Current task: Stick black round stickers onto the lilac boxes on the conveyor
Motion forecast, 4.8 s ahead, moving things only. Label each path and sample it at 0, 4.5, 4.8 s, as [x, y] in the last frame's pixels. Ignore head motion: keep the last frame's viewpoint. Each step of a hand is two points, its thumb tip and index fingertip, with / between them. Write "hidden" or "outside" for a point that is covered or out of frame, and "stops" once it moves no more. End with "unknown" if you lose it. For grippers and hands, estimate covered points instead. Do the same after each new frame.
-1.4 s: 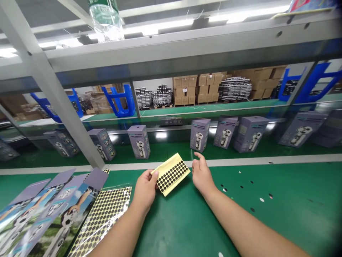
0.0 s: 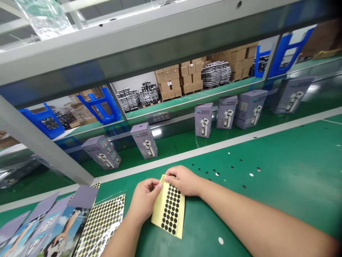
yellow sheet of black round stickers: [170, 207] hidden [168, 187]

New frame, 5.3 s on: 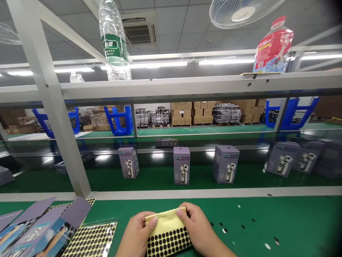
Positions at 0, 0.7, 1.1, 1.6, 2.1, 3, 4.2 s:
yellow sheet of black round stickers: [167, 233] [170, 237] [169, 239] [168, 233] [166, 228] [167, 226] [170, 222]
left hand: [159, 216]/[159, 218] [165, 222]/[163, 221] [165, 222]/[161, 226] [157, 214]/[164, 222] [155, 212]/[161, 214] [156, 213]/[161, 214] [152, 207]/[158, 206]
right hand: [177, 209]/[180, 220] [175, 219]/[177, 216] [174, 218]/[174, 219] [176, 210]/[179, 219] [178, 206]/[181, 218] [175, 212]/[176, 214] [177, 206]/[171, 206]

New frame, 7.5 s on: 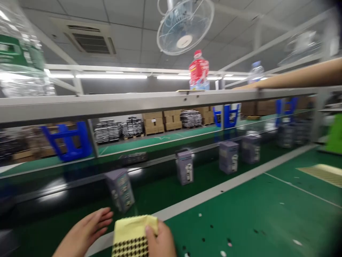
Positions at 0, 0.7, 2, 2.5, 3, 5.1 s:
yellow sheet of black round stickers: [134, 238] [127, 250] [128, 249] [128, 249] [127, 249] [123, 253]
lilac product box: outside outside [23, 237] [49, 222] [99, 194] [133, 178]
left hand: [101, 209]/[106, 212] [112, 232]/[109, 245] [63, 211]/[53, 206] [64, 207]/[58, 202] [109, 207]/[99, 195] unknown
right hand: [144, 223]/[143, 223] [139, 229]/[135, 228] [140, 229]/[137, 231] unknown

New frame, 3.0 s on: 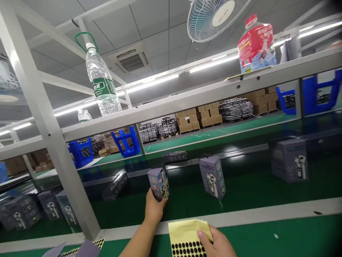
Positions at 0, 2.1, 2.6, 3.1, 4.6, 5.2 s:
yellow sheet of black round stickers: [189, 240] [186, 242] [186, 244] [185, 245] [185, 247] [185, 251]
lilac product box: [159, 184] [250, 171] stops
lilac product box: [115, 186] hidden [147, 170] [164, 184] [199, 178] [199, 178]
right hand: [198, 226]/[193, 225] [196, 229]/[192, 233] unknown

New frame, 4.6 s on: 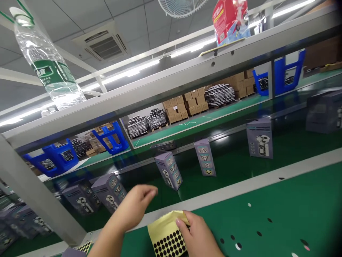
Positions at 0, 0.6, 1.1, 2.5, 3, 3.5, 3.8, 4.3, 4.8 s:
yellow sheet of black round stickers: [169, 236] [168, 239] [168, 236] [170, 236] [168, 236] [167, 236] [170, 245] stops

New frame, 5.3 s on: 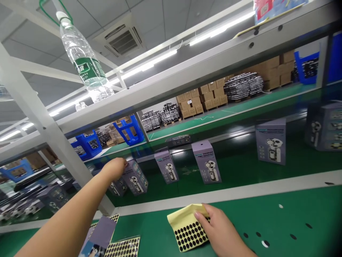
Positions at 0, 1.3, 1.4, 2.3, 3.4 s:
left hand: [129, 164]/[126, 168] [124, 160]/[122, 163] [122, 162]/[118, 164] [191, 205]/[192, 214] [121, 169]/[120, 168]
right hand: [195, 210]/[193, 216] [196, 211]/[193, 217] [196, 211]/[193, 216] [196, 212]/[197, 222] [195, 212]/[191, 218]

